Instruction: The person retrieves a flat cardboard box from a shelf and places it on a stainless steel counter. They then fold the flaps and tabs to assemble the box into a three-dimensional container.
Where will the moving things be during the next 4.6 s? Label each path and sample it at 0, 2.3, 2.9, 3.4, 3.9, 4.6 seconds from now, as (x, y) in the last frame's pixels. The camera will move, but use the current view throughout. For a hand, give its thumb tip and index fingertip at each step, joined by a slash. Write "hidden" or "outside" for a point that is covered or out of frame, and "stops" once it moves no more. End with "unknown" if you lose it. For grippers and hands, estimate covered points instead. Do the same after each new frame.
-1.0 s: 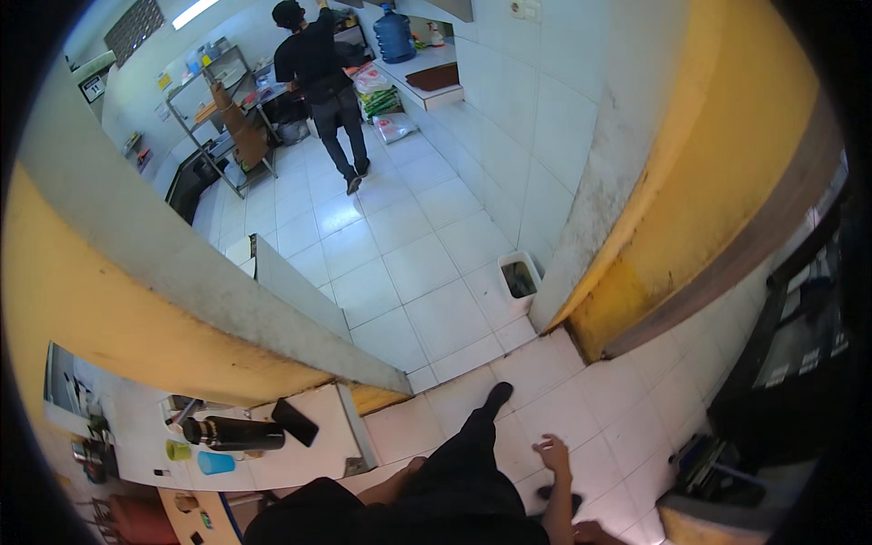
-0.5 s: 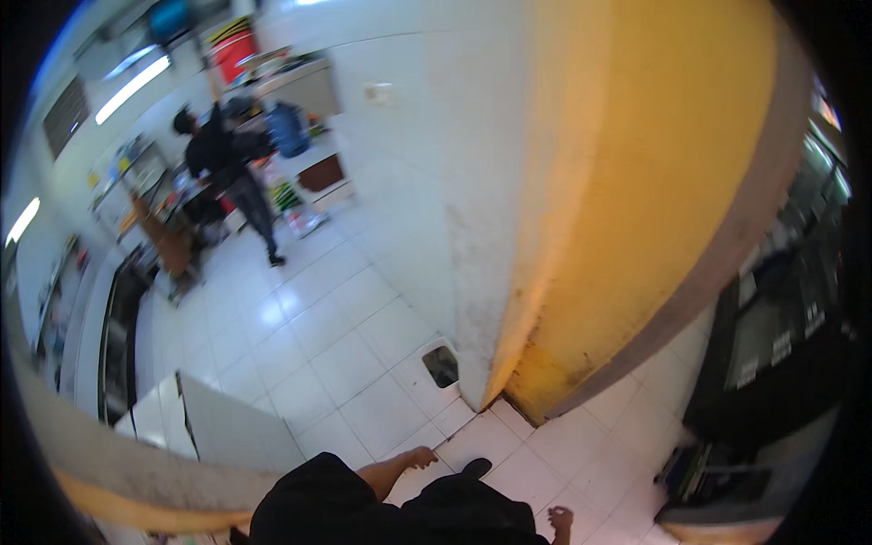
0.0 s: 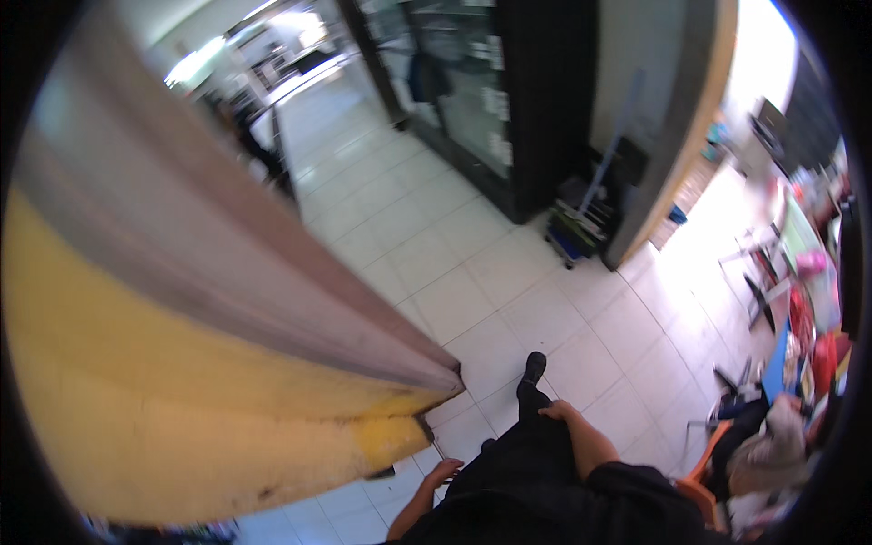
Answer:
left hand: (464, 462)/(464, 465) (616, 206)/(624, 239) (626, 89)/(630, 106) (610, 77)/(608, 97) (590, 76)/(592, 90) (460, 239)/(459, 245)
right hand: (534, 415)/(547, 413) (620, 240)/(617, 247) (717, 176)/(691, 183) (690, 147)/(665, 163) (657, 118)/(631, 122) (583, 308)/(588, 313)

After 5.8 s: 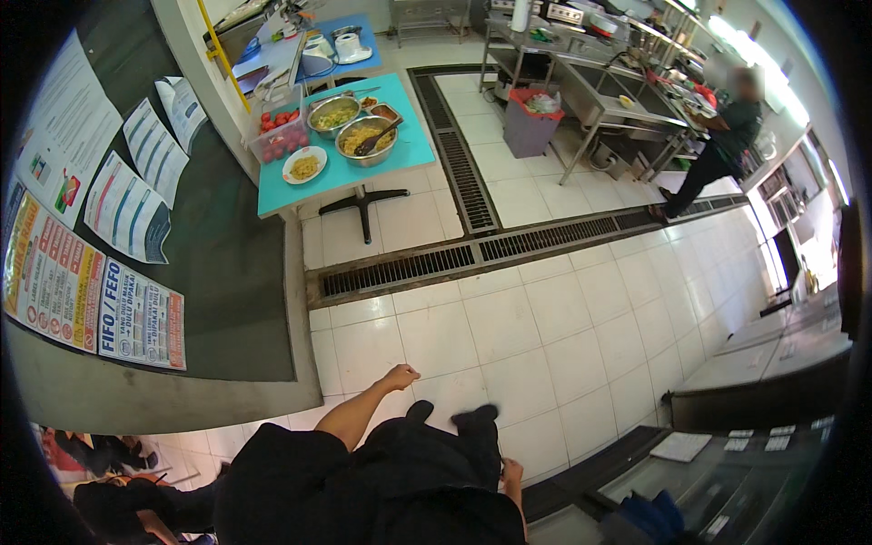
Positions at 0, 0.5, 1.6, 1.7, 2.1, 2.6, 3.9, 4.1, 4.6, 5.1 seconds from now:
left hand: (418, 376)/(412, 379) (465, 321)/(456, 328) (572, 159)/(570, 163) (604, 126)/(606, 131) (661, 73)/(659, 81) (626, 40)/(636, 45) outside (433, 15)/(445, 21) (428, 57)/(423, 63) (407, 57)/(407, 59)
right hand: (501, 459)/(501, 457) (556, 395)/(554, 396) (642, 278)/(639, 280) (677, 231)/(675, 231) (708, 112)/(702, 117) (664, 60)/(661, 58) (526, 16)/(519, 16) (469, 51)/(472, 62) (457, 44)/(460, 47) (480, 30)/(485, 30)

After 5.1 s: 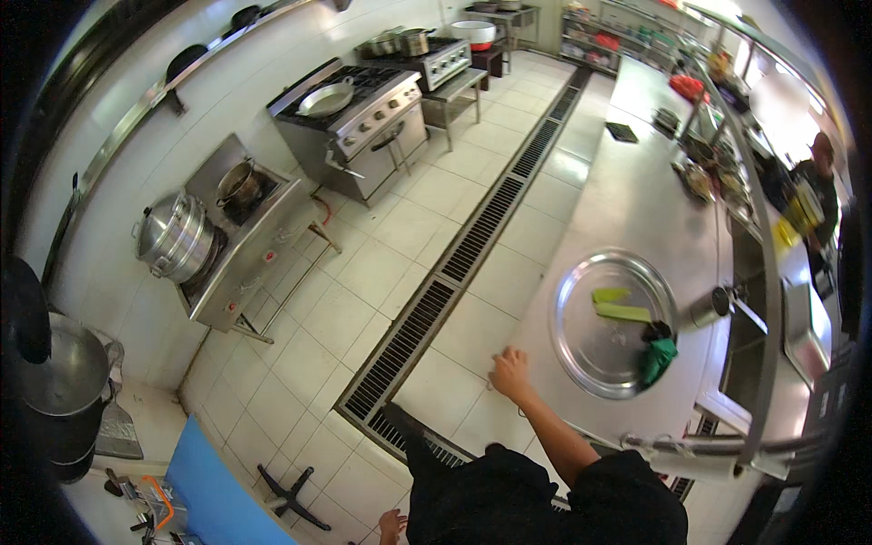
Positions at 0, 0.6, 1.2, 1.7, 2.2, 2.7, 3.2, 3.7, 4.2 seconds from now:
left hand: (401, 510)/(399, 505) (297, 325)/(299, 326) (375, 244)/(371, 254) (405, 182)/(406, 188) (448, 130)/(447, 133) (500, 123)/(497, 128) (534, 112)/(533, 116) (548, 86)/(546, 88) (548, 78)/(546, 80)
right hand: (490, 374)/(494, 357) (447, 332)/(460, 328) (469, 180)/(474, 182) (488, 245)/(492, 253) (486, 214)/(485, 222) (566, 153)/(568, 158) (574, 111)/(577, 116) (616, 93)/(624, 98) (625, 74)/(633, 77)

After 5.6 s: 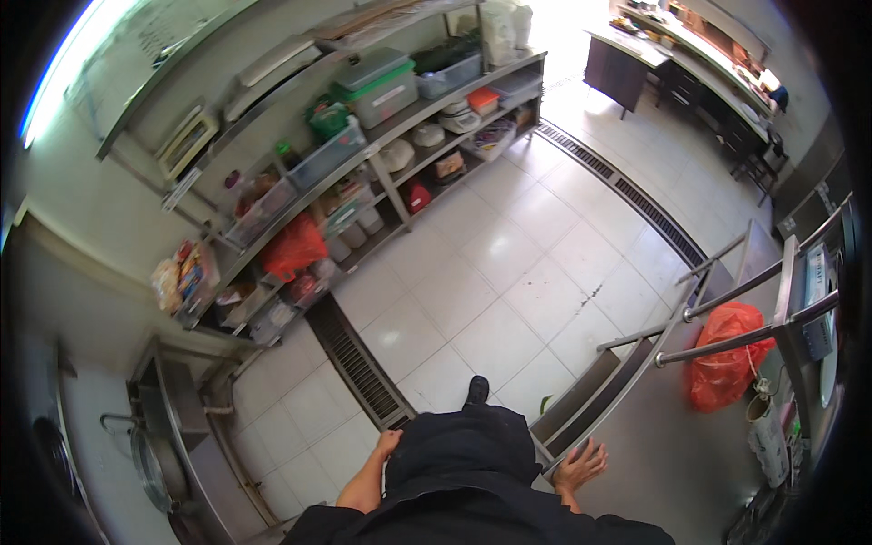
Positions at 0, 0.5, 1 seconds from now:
left hand: (398, 431)/(395, 433) (447, 326)/(445, 328) (414, 279)/(412, 282)
right hand: (576, 451)/(593, 441) (581, 451)/(604, 441) (542, 347)/(551, 344)

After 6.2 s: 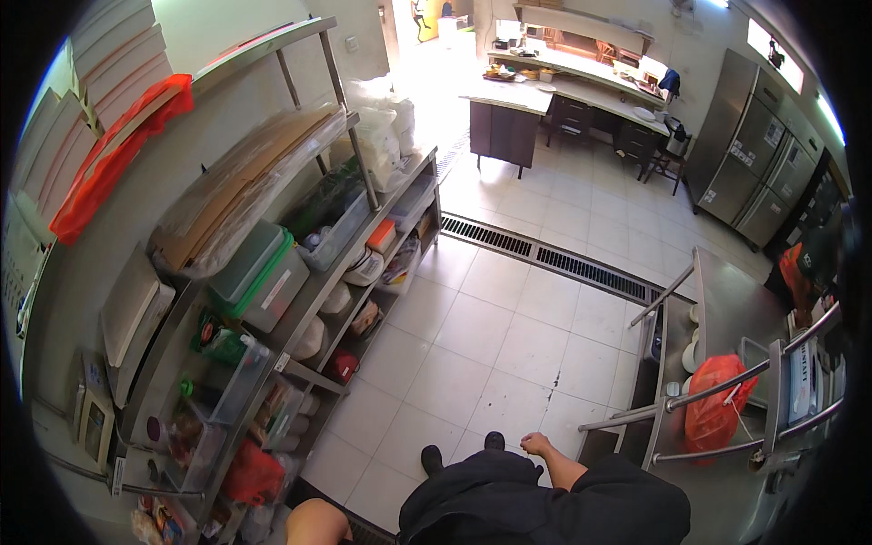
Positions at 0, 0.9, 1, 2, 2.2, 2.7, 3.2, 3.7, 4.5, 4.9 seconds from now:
flat brown cardboard box blank: (245, 184) (245, 184) (245, 184) (245, 184) (245, 184) (245, 184) (245, 184) (262, 174) hidden hidden
right hand: (519, 444)/(522, 441) (522, 440)/(523, 438) (522, 440)/(523, 438) (516, 363)/(517, 361) (500, 341)/(503, 339) (507, 356)/(509, 357) (502, 342)/(504, 343) (502, 347)/(504, 349) (496, 349)/(498, 350) (493, 350)/(494, 352)

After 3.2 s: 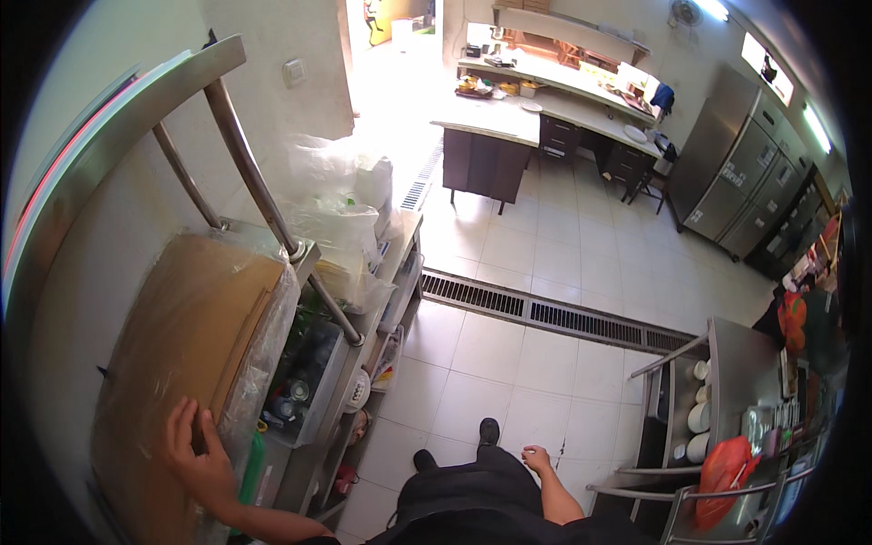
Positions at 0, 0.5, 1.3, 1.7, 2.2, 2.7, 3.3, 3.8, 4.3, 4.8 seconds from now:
flat brown cardboard box blank: (177, 354) (186, 343) hidden hidden (189, 354) (344, 406) (430, 428) (423, 345) (419, 351) (481, 344)
left hand: (199, 417)/(190, 407) (144, 418)/(139, 408) (497, 408)/(490, 398) (501, 406)/(498, 398) (434, 459)/(432, 449) outside (566, 466)/(571, 435) (429, 422)/(422, 412) (377, 429)/(380, 420) (222, 470)/(194, 457)
right hand: (520, 455)/(520, 452) (519, 458)/(520, 456) (512, 458)/(513, 455) (509, 459)/(509, 458) (505, 451)/(507, 450) (473, 407)/(473, 401) (460, 459)/(424, 441) (526, 339)/(504, 354) (514, 378)/(505, 373) (524, 366)/(527, 364)

